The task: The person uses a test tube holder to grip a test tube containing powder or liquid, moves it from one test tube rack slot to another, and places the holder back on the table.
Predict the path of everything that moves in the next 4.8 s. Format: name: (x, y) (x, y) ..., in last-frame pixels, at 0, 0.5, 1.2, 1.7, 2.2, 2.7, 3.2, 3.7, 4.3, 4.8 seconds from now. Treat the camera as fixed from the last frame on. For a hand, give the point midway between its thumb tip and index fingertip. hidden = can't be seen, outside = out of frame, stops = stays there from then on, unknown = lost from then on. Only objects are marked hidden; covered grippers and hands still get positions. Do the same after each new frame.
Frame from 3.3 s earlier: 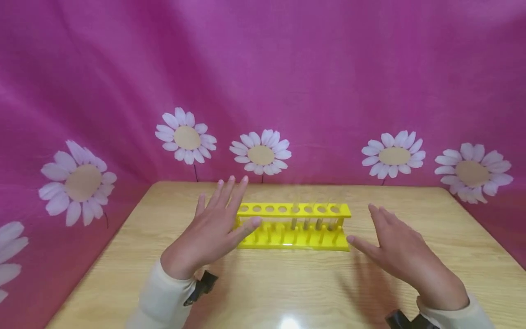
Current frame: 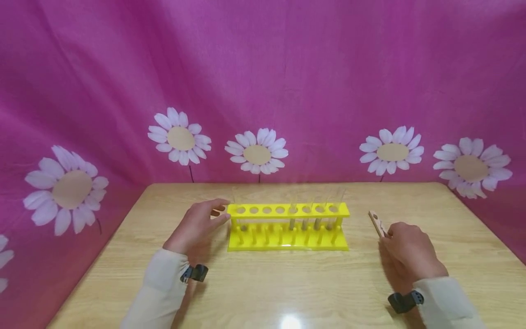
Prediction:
wooden test tube holder: (382, 231) (384, 232) (384, 234) (390, 217) (385, 202) (348, 186) (302, 183) (270, 191) (257, 197) (256, 200)
right hand: (383, 238) (384, 240) (390, 240) (390, 225) (386, 209) (352, 192) (307, 192) (277, 201) (266, 205) (264, 207)

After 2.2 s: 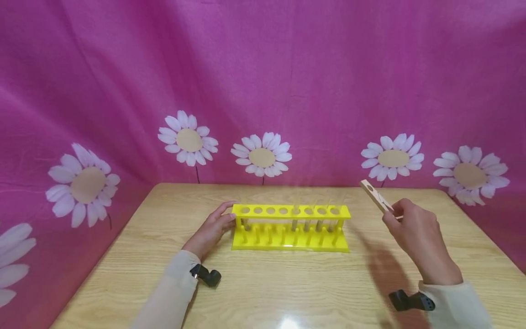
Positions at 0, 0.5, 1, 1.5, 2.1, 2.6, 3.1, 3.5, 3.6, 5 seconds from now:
wooden test tube holder: (385, 204) (350, 187) (306, 184) (275, 192) (263, 197) (262, 199) (262, 201) (262, 201) (262, 201) (262, 210)
right hand: (386, 211) (352, 194) (309, 193) (280, 201) (270, 204) (268, 207) (268, 210) (267, 210) (267, 210) (268, 218)

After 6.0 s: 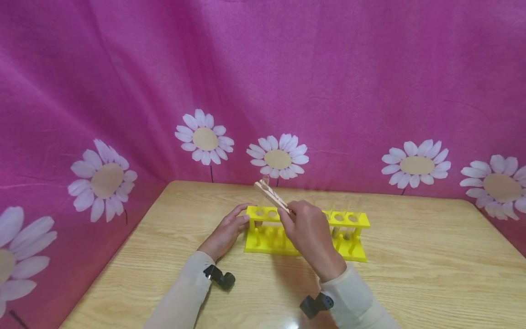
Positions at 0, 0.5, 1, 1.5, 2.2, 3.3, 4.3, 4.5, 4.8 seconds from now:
wooden test tube holder: (279, 202) (283, 194) (292, 193) (292, 201) (291, 213) (289, 214) (288, 211) (288, 210) (290, 207)
glass test tube with powder: (262, 201) (265, 192) (274, 190) (275, 198) (273, 212) stops
right hand: (283, 211) (287, 205) (296, 203) (296, 209) (295, 219) (295, 219) (294, 218) (294, 216) (295, 214)

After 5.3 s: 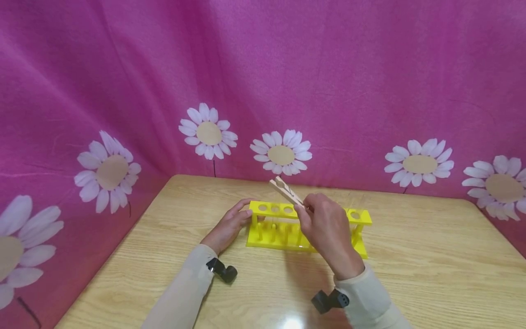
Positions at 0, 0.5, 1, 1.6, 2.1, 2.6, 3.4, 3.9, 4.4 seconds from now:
wooden test tube holder: (295, 198) (297, 197) (316, 195) (377, 198) (405, 211) (404, 231) (395, 248) (394, 250) hidden
right hand: (300, 208) (302, 204) (321, 203) (377, 206) (406, 215) (406, 234) (397, 251) (395, 254) unknown

